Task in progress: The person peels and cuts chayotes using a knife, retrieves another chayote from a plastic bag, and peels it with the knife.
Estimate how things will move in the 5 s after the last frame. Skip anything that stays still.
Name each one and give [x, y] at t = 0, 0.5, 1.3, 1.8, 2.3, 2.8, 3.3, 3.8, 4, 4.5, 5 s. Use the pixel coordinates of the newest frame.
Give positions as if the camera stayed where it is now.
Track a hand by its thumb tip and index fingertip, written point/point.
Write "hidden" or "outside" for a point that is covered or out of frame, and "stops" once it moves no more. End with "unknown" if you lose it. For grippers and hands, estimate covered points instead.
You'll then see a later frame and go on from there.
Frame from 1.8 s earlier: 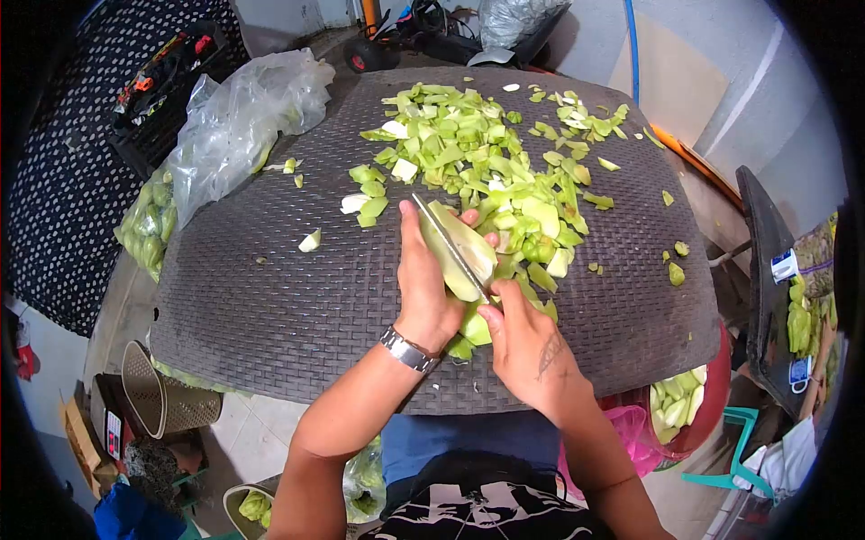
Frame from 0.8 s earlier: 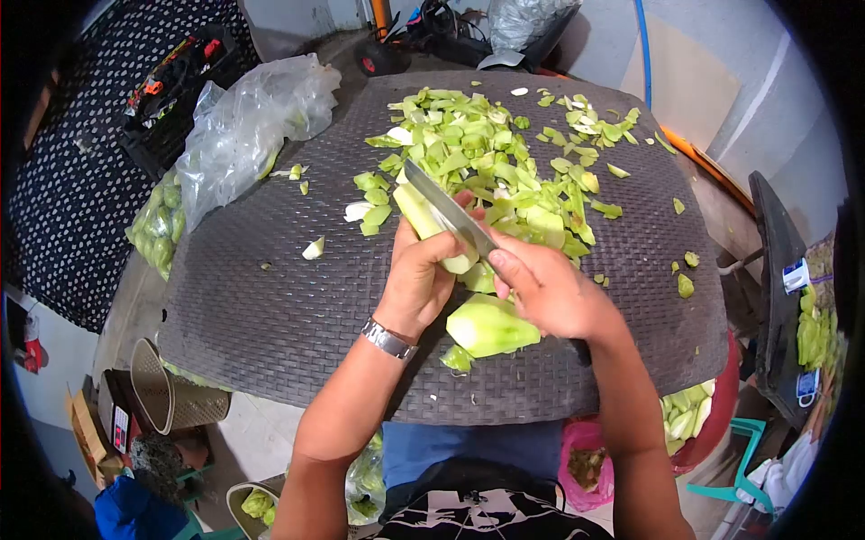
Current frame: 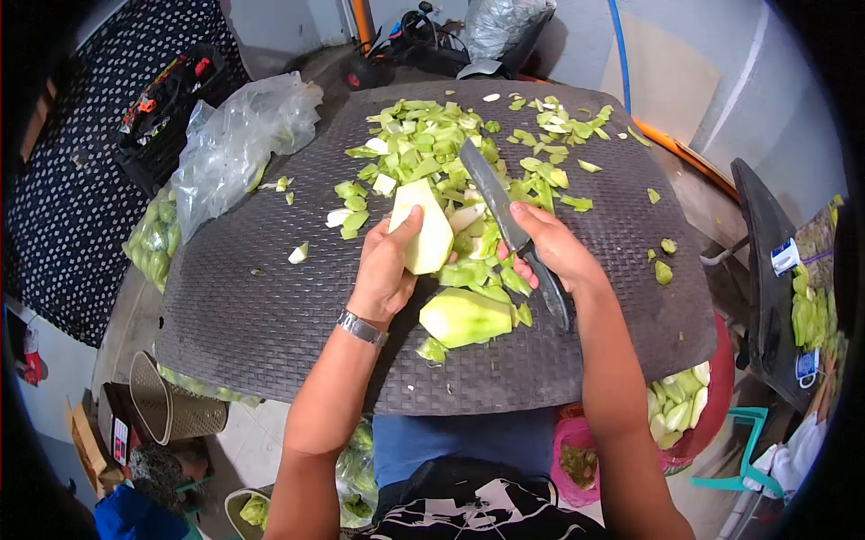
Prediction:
kitchen knife with black handle: [515, 236] [513, 238] [491, 212] [502, 218] [453, 266] [468, 210] [502, 229] [506, 237] [506, 222] [522, 228] [503, 241]
peeled chayote half: [420, 227] [425, 234] [410, 230] [438, 228] [454, 229] [442, 240] [527, 235] [705, 394] hidden hidden hidden
peeled chayote half: [465, 317] [465, 317] [465, 317] [465, 317] [465, 317] [465, 317] [465, 317] [465, 317] [465, 317] [484, 313] [423, 204]
left hand: [418, 209]/[433, 209] [416, 207]/[431, 203] [393, 203]/[416, 200] [452, 251]/[440, 213] [451, 259]/[443, 220] [433, 251]/[431, 213] [528, 253]/[534, 210] [726, 379]/[725, 351] [582, 339]/[597, 305] [470, 329]/[496, 290] [400, 171]/[434, 172]
right hand: [516, 204]/[499, 222] [513, 207]/[498, 223] [479, 226]/[489, 190] [477, 249]/[506, 178] [440, 301]/[469, 197] [471, 232]/[472, 217] [541, 188]/[503, 203] [510, 196]/[492, 229] [511, 198]/[501, 222] [520, 190]/[502, 212] [499, 209]/[482, 222]

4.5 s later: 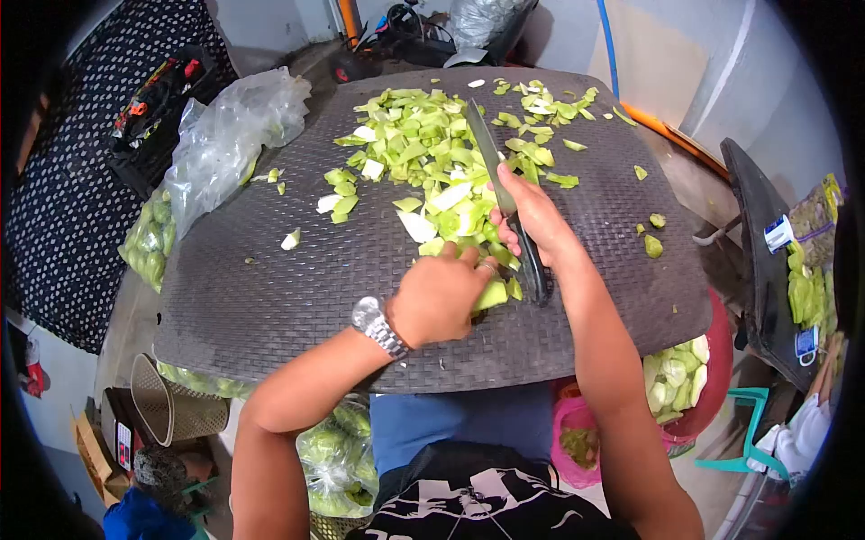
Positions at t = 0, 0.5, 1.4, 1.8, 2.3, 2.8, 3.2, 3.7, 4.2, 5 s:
kitchen knife with black handle: [507, 202] [488, 214] [427, 228] [444, 207] [500, 214] [452, 235] [451, 228] [450, 230] [431, 258] [460, 266]
peeled chayote half: [473, 288] [409, 183] [422, 197] [417, 204] [413, 202] [401, 200] [403, 198] [408, 203] [363, 190] [342, 185]
left hand: [460, 304]/[484, 265] [386, 152]/[419, 152] [398, 183]/[427, 180] [399, 187]/[415, 176] [383, 174]/[419, 168] [372, 175]/[402, 163] [375, 171]/[410, 161] [377, 177]/[413, 166] [331, 175]/[364, 160] [307, 174]/[336, 159]
right hand: [503, 165]/[488, 189] [482, 182]/[466, 197] [412, 251]/[447, 175] [432, 224]/[452, 180] [489, 197]/[482, 195] [442, 240]/[440, 184] [445, 234]/[451, 177] [446, 233]/[454, 178] [428, 263]/[424, 209] [460, 269]/[439, 223]

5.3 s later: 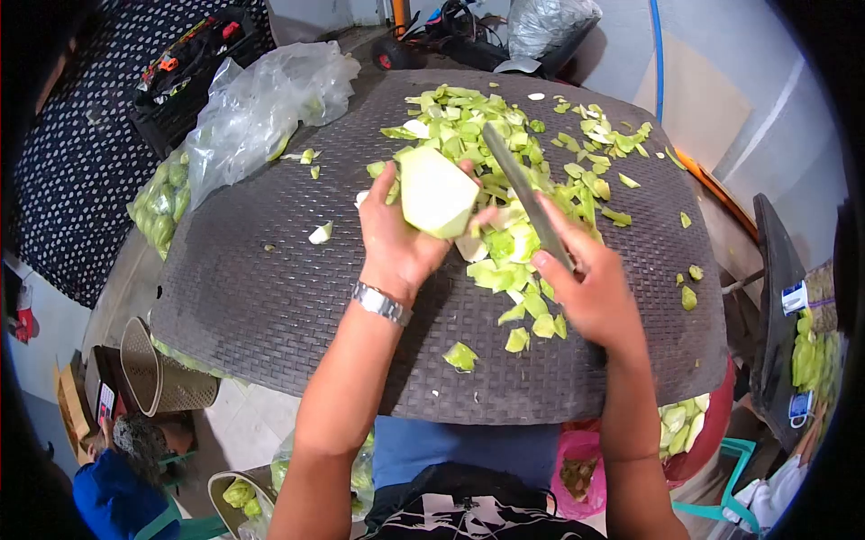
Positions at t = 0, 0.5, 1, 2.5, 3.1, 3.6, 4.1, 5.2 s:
kitchen knife with black handle: [549, 239] [474, 276] [478, 273] [485, 265] [507, 238] [515, 231] [551, 251] [518, 258]
peeled chayote half: [437, 192] [441, 196] [442, 198] [447, 220] [485, 201] [480, 202] [466, 199] [471, 207]
left hand: [401, 165]/[448, 150] [390, 171]/[439, 148] [385, 173]/[438, 150] [392, 174]/[451, 182] [447, 190]/[481, 157] [541, 226]/[485, 166] [443, 167]/[478, 163] [428, 176]/[488, 166]
right hand: [543, 259]/[541, 195] [468, 314]/[478, 236] [466, 307]/[496, 254] [477, 289]/[505, 249] [505, 251]/[519, 254] [525, 247]/[508, 230] [557, 233]/[530, 234] [514, 254]/[511, 256]

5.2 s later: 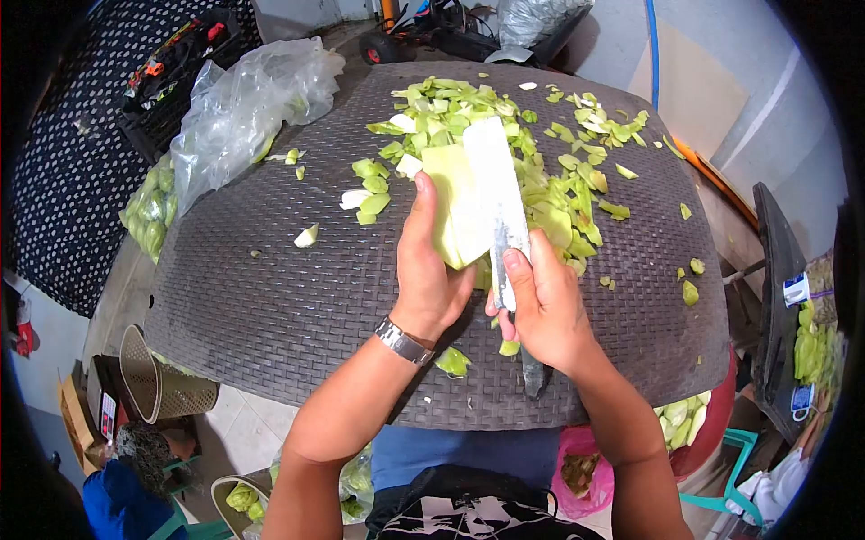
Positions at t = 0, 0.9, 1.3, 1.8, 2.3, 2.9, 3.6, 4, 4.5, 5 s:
kitchen knife with black handle: [510, 259] [493, 275] [497, 289] [501, 295] [522, 293] [554, 263] [566, 249] [565, 248] [601, 222] [580, 234]
peeled chayote half: [457, 207] [441, 199] [417, 189] [415, 190] [418, 192] [445, 207] [477, 227] [483, 234] [479, 222] [478, 208]
left hand: [409, 175]/[475, 161] [393, 163]/[461, 155] [372, 155]/[437, 149] [372, 153]/[431, 153] [385, 150]/[433, 154] [435, 207]/[468, 180] [486, 209]/[490, 205] [501, 211]/[503, 216] [487, 217]/[485, 203] [491, 229]/[488, 188]
right hand: [505, 255]/[502, 257] [489, 271]/[480, 278] [493, 281]/[482, 290] [496, 286]/[486, 298] [512, 273]/[495, 291] [550, 228]/[529, 241] [562, 215]/[539, 219] [562, 215]/[540, 219] [585, 203]/[590, 204] [558, 212]/[563, 216]

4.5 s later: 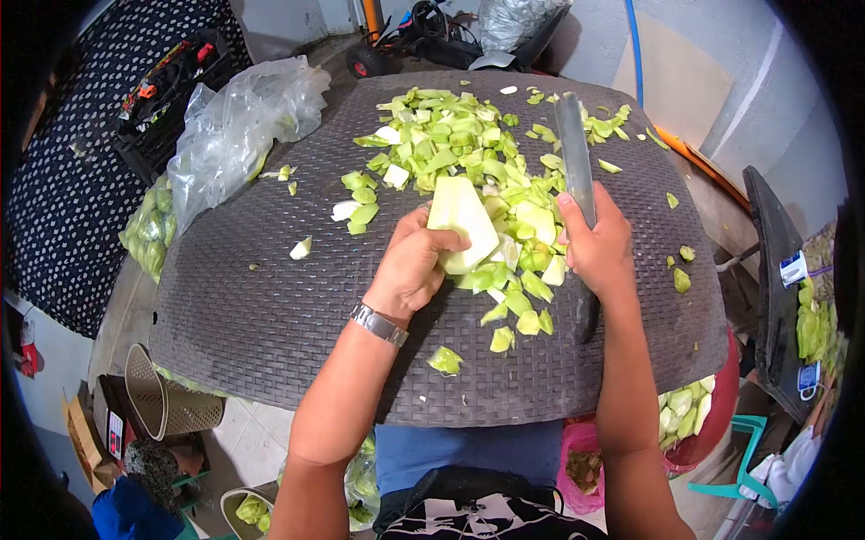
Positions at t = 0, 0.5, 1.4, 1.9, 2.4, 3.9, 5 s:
kitchen knife with black handle: [581, 216] [559, 227] [547, 224] [556, 215] hidden hidden hidden
clear plastic bag of chayotes: [361, 486] [361, 486] [361, 486] [361, 486] [330, 469] stops
left hand: [468, 219]/[467, 206] [472, 230]/[468, 191] [710, 377]/[714, 351] [312, 464]/[320, 469] [367, 501]/[358, 503] [364, 491]/[355, 481] [346, 501]/[342, 508]
right hand: [564, 199]/[570, 200] [538, 210]/[545, 213] [538, 206]/[544, 205] [549, 204]/[553, 211] [526, 233]/[549, 226] [527, 236]/[551, 230] [519, 240]/[544, 234]

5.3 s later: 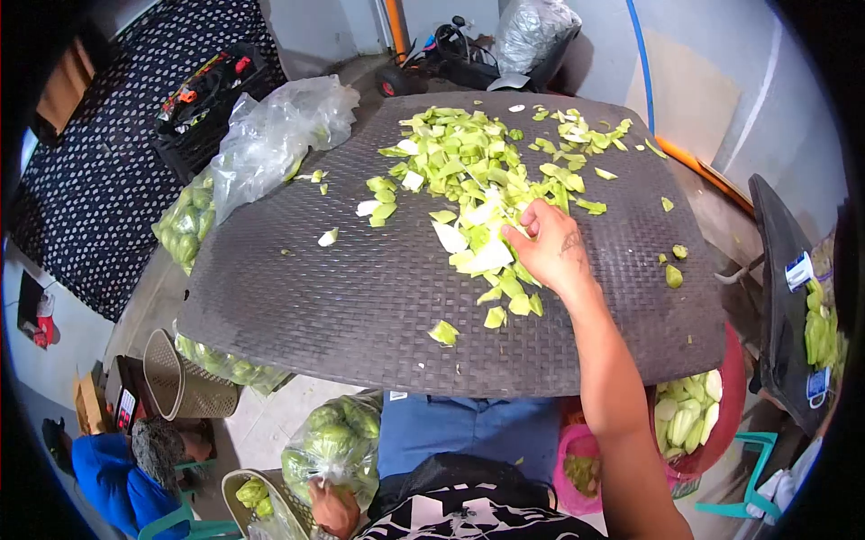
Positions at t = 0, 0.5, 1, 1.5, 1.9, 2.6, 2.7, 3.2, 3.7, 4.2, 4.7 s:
left hand: [349, 490]/[329, 478] [349, 511]/[337, 487] [354, 507]/[339, 513] [369, 506]/[353, 499] [370, 503]/[357, 513] [359, 493]/[350, 499] [354, 486]/[346, 490] [334, 461]/[313, 427] [331, 459]/[317, 428] [346, 455]/[337, 423] [335, 448]/[336, 421]
right hand: [507, 232]/[531, 228] [506, 258]/[529, 234] [339, 505]/[338, 494] [372, 495]/[366, 478] [362, 488]/[363, 481] [354, 476]/[355, 469] [349, 474]/[348, 465] [355, 466]/[354, 460] [358, 468]/[355, 462] [363, 475]/[350, 457] [346, 471]/[346, 444]

